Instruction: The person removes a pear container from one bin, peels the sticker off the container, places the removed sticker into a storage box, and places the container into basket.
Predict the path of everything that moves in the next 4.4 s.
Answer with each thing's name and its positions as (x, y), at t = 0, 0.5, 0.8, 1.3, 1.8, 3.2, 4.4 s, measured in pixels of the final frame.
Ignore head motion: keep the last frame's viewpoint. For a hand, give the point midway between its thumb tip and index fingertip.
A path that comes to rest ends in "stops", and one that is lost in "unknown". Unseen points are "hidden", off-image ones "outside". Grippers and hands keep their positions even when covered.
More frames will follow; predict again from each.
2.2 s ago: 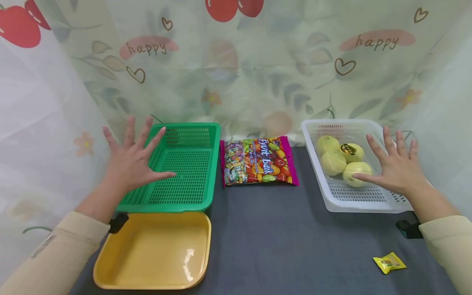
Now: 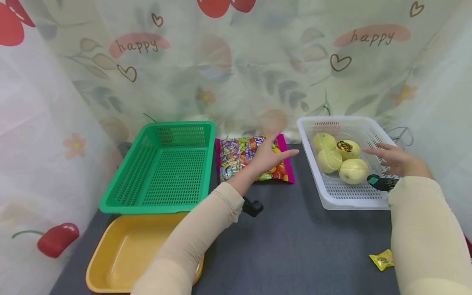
clear plastic container of pears: (343, 156) (343, 156) (343, 156) (342, 154) (342, 153) (348, 148) (362, 133)
black and yellow label sticker: (344, 147) (344, 147) (344, 147) (344, 147) (343, 145) (350, 137) (365, 119)
left hand: (287, 140) (311, 151) (319, 157) (321, 165) (317, 166) (317, 166) (305, 153)

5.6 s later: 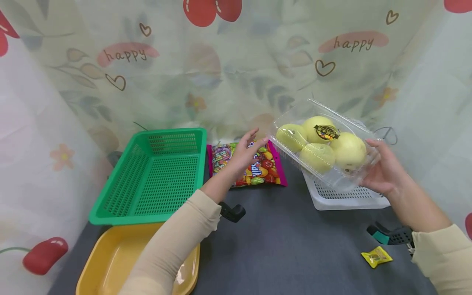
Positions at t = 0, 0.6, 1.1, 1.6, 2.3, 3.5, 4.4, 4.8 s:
clear plastic container of pears: (323, 145) (298, 165) (278, 186) (271, 206) (271, 223) (271, 230) hidden hidden
black and yellow label sticker: (327, 133) (301, 150) (277, 170) (267, 193) (267, 213) (269, 220) stops
left hand: (262, 133) (250, 133) (234, 158) (221, 189) (225, 211) (230, 217) unknown

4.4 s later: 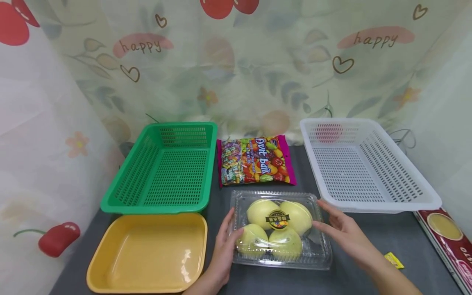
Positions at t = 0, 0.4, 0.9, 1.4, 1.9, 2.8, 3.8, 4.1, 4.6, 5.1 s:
right hand: (311, 207) (300, 205) (286, 201) (280, 204) (280, 208) (282, 212) stops

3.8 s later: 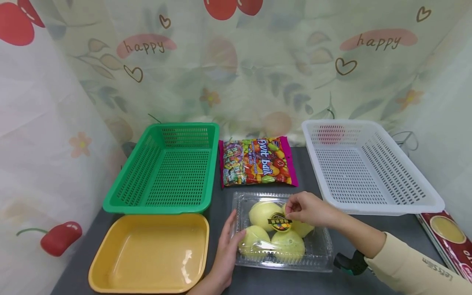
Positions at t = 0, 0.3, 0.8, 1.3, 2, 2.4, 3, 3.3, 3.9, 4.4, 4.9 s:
black and yellow label sticker: (280, 222) (279, 223) (280, 221) (279, 220) (280, 220) (280, 219) (282, 212) (282, 212) (282, 209) (277, 202) (269, 196)
right hand: (284, 214) (284, 215) (284, 214) (284, 213) (284, 212) (283, 211) (287, 203) (286, 202) (286, 200) (281, 195) (273, 189)

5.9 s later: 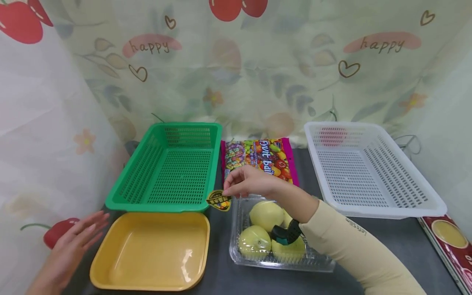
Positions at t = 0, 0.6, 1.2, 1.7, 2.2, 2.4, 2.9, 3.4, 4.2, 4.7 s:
black and yellow label sticker: (219, 201) (188, 205) (162, 219) (153, 237) (153, 245) (152, 246) (159, 249) (160, 252) (169, 253) (171, 254)
left hand: (109, 213) (120, 221) stops
right hand: (226, 191) (197, 197) (174, 209) (164, 225) (162, 233) (162, 233) (166, 235) stops

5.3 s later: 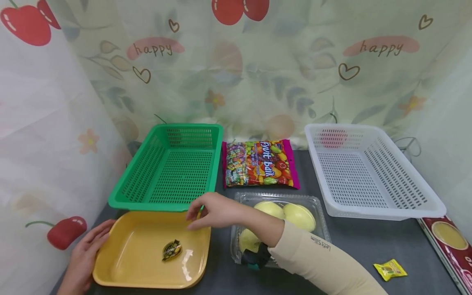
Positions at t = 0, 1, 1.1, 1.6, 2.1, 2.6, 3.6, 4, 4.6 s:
left hand: (116, 221) (143, 210) (150, 209) (178, 209) (196, 213) (226, 215) (249, 216) stops
right hand: (191, 223) (261, 193) (266, 192) (285, 197) (299, 200) (316, 203) (311, 214) (308, 217) (308, 217)

